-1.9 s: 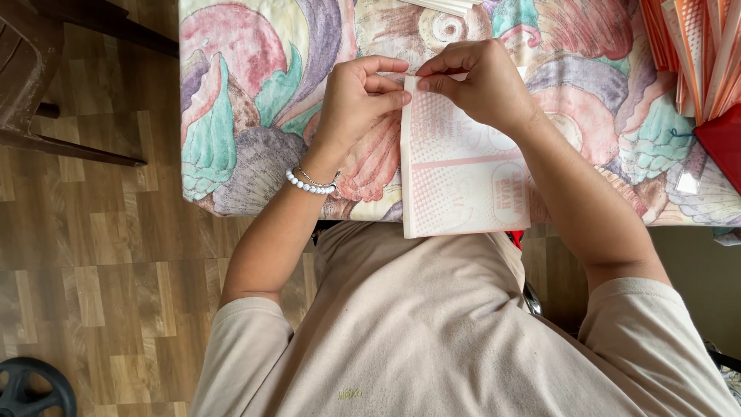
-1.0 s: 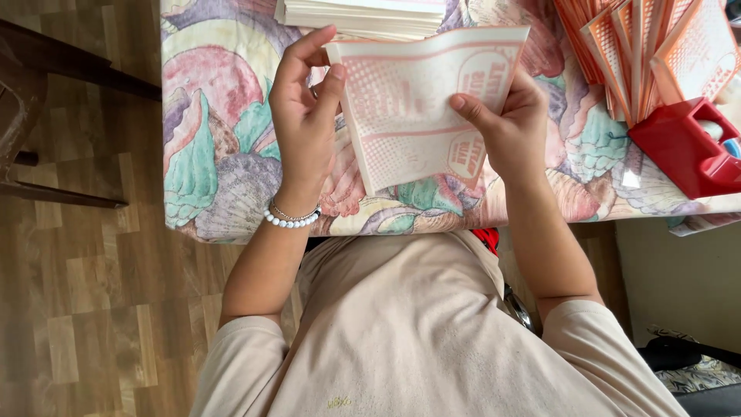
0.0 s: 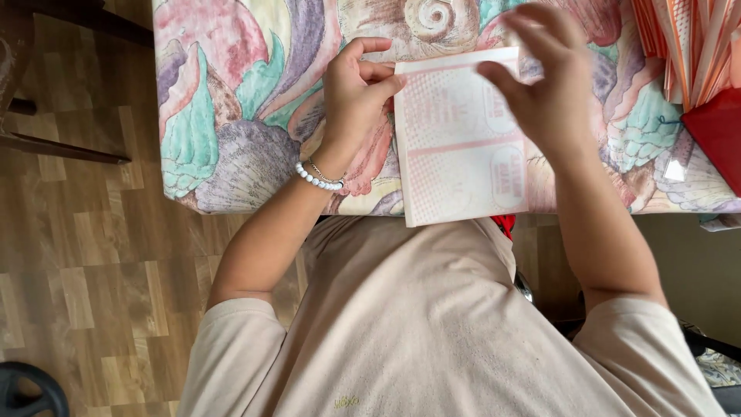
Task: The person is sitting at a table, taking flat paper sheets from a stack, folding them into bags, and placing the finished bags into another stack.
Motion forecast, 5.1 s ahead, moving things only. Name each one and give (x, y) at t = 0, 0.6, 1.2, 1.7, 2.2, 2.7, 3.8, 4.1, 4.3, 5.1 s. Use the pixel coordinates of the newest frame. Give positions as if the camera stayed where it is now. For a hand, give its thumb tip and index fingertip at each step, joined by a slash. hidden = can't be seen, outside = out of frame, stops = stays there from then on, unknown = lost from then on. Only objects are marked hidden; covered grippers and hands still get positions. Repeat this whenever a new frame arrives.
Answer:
left hand: (405, 77)/(391, 47) (405, 78)/(382, 37) (393, 101)/(387, 75) (375, 64)/(397, 28) (387, 55)/(400, 7) (386, 66)/(397, 0) (373, 71)/(411, 22) (386, 85)/(409, 49) (391, 89)/(401, 62) (392, 84)/(409, 58)
right hand: (472, 63)/(504, 12) (401, 64)/(398, 63) (392, 62)/(401, 64) (392, 59)/(405, 72) (402, 62)/(393, 62) (415, 56)/(397, 50) (422, 63)/(400, 69) (429, 61)/(447, 68) (433, 64)/(447, 70) (430, 61)/(447, 78)

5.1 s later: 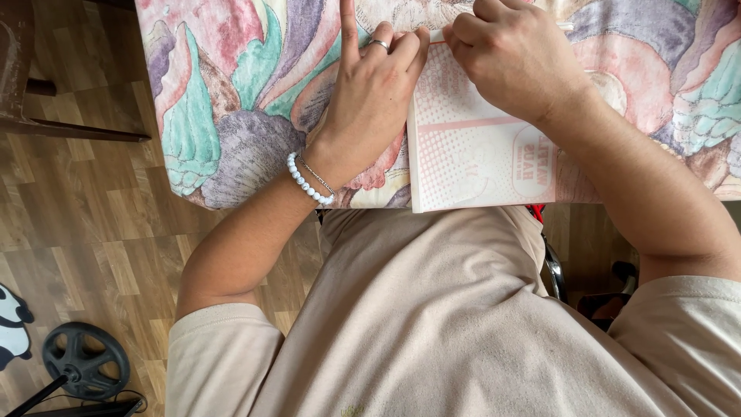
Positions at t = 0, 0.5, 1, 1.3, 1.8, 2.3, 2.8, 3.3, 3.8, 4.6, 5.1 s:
orange and white Waffle Haus paper wrapper: (482, 123) (484, 122) (485, 122) (486, 122) (486, 123) (485, 118) (489, 121) (488, 122) (487, 121) (477, 118) (508, 118)
left hand: (404, 61)/(425, 26) (422, 70)/(422, 58) (421, 66)/(463, 20) (420, 64)/(452, 27) (429, 59)/(461, 25) (427, 57)/(458, 28) (442, 30)/(473, 40) (452, 42)/(494, 22) (449, 44)/(493, 25) (456, 26)/(478, 19) (513, 60)/outside
right hand: (451, 28)/(472, 48) (460, 32)/(477, 45) (517, 25)/(520, 37) (523, 26)/(526, 45) (505, 34)/(488, 31) (597, 20)/(571, 8) (563, 22)/(555, 13) (550, 28)/(544, 29) (539, 25)/(538, 35) (577, 68)/(594, 34) (548, 107)/(572, 78)

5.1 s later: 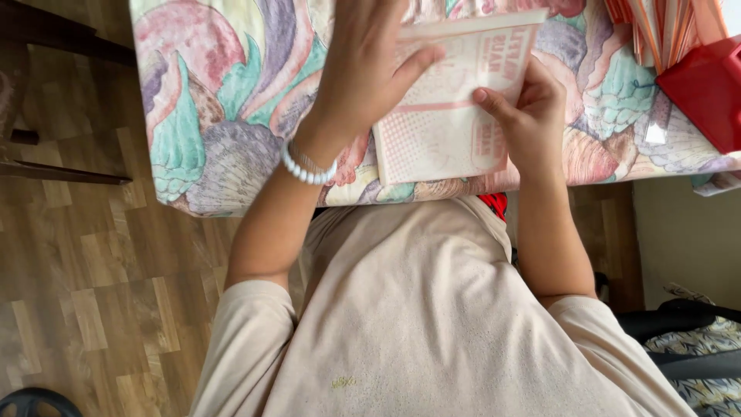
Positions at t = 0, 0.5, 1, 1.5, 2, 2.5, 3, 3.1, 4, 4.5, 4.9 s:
orange and white Waffle Haus paper wrapper: (449, 104) (482, 68) (491, 82) (486, 98) (462, 156) (473, 140) (457, 152) (457, 152) (461, 162) (460, 162) (474, 144)
left hand: (439, 47)/outside (399, 89)/(411, 78) (398, 97)/(409, 80) (386, 90)/(395, 76) (429, 108)/(449, 123) (430, 150)/(422, 101) (426, 142)/(421, 111) (422, 136)/(419, 107) (418, 141)/(417, 115) (422, 148)/(425, 123) (422, 105)/(427, 89)
right hand: (477, 90)/(493, 69) (513, 68)/(545, 37) (525, 80)/(564, 46) (541, 91)/(563, 65) (490, 134)/outside (501, 102)/(537, 39) (496, 110)/(516, 97) (499, 109)/(519, 98) (513, 135)/(521, 107) (525, 139)/(526, 109) (505, 63)/outside

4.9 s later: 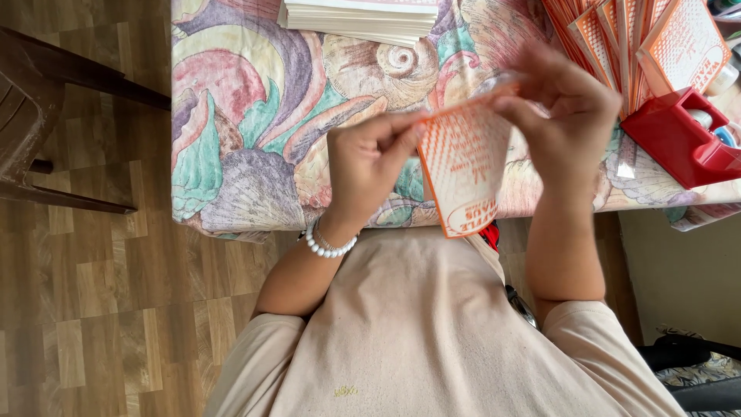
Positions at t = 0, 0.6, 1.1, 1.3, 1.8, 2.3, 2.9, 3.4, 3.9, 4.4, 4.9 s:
orange and white Waffle Haus paper wrapper: (465, 162) (424, 117) (437, 142) (435, 143) (436, 143) (436, 142) (436, 145) (432, 143) (433, 142) (440, 151) (683, 23)
left hand: (422, 127)/(426, 115) (377, 133)/(374, 122) (398, 176)/(404, 139) (395, 178)/(400, 140) (395, 176)/(402, 139) (395, 178)/(401, 140) (394, 181)/(399, 142) (393, 182)/(399, 141) (391, 181)/(396, 142) (392, 182)/(410, 136) (379, 129)/(367, 85)
right hand: (489, 98)/(526, 47) (404, 143)/(405, 143) (411, 175)/(418, 175) (423, 174)/(415, 174) (424, 183)/(419, 174) (422, 171)/(412, 161) (457, 123)/(449, 109) (422, 157)/(422, 128) (478, 116)/(480, 107) (433, 127)/(440, 110) outside

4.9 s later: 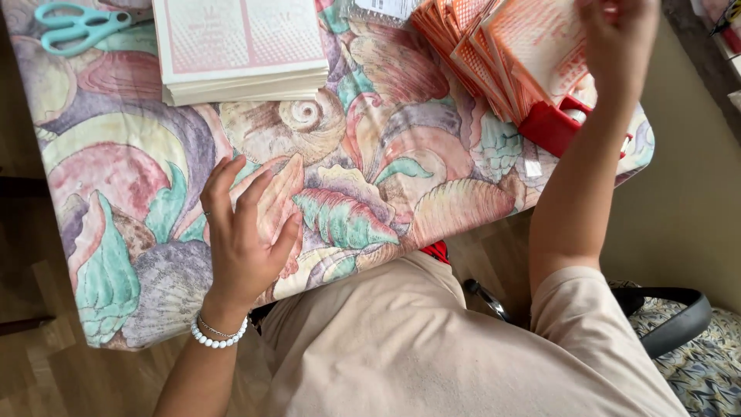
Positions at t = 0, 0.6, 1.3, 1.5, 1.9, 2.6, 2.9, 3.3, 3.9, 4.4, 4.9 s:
flat printed paper wrapper sheets: (241, 32) (241, 32) (221, 24) (225, 14) (233, 22) (247, 30) (247, 34) (245, 33) (316, 89) (344, 140) (344, 146)
left hand: (297, 212)/(271, 175) (242, 196)/(228, 173) (243, 92)/(226, 67) (233, 86)/(239, 60) (202, 59)/(219, 77) (240, 61)/(231, 70) (245, 58)/(238, 72) (271, 61)/(217, 28) (274, 111)/(268, 97) (299, 157)/(288, 143) (287, 169)/(281, 158)
right hand: (581, 3)/(582, 12) (264, 82)/(246, 45) (268, 40)/(274, 44) (271, 34)/(264, 18) (273, 42)/(265, 33) (275, 42)/(282, 47) (274, 50)/(273, 50) (273, 43)/(292, 51) (308, 218)/(296, 185) (369, 138)/(378, 122) (378, 144)/(388, 136)

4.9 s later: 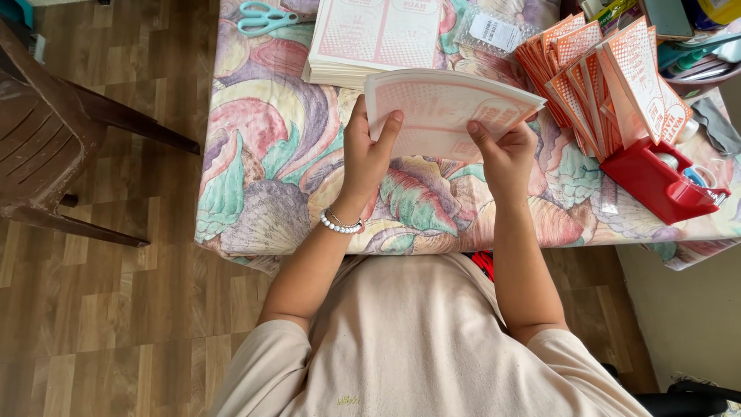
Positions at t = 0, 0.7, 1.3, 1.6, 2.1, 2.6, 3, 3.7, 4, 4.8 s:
flat printed paper wrapper sheets: (442, 114) (444, 110) (444, 114) (445, 116) (449, 115) (451, 114) (446, 123) (434, 127) stops
left hand: (398, 110)/(395, 103) (394, 107)/(394, 108) (393, 107)/(391, 106) (390, 108)/(393, 107) (389, 109)/(394, 110) (391, 108)/(396, 108) (432, 85)/(441, 90) (370, 126)/(375, 117) (368, 129)/(375, 124) (372, 126)/(375, 131)
right hand: (468, 124)/(479, 119) (481, 114)/(490, 105) (482, 118)/(494, 106) (486, 114)/(495, 106) (480, 119)/(497, 107) (480, 119)/(520, 87) (460, 109)/(503, 46) (481, 124)/(498, 122) (476, 135)/(496, 132) (473, 135)/(480, 136)

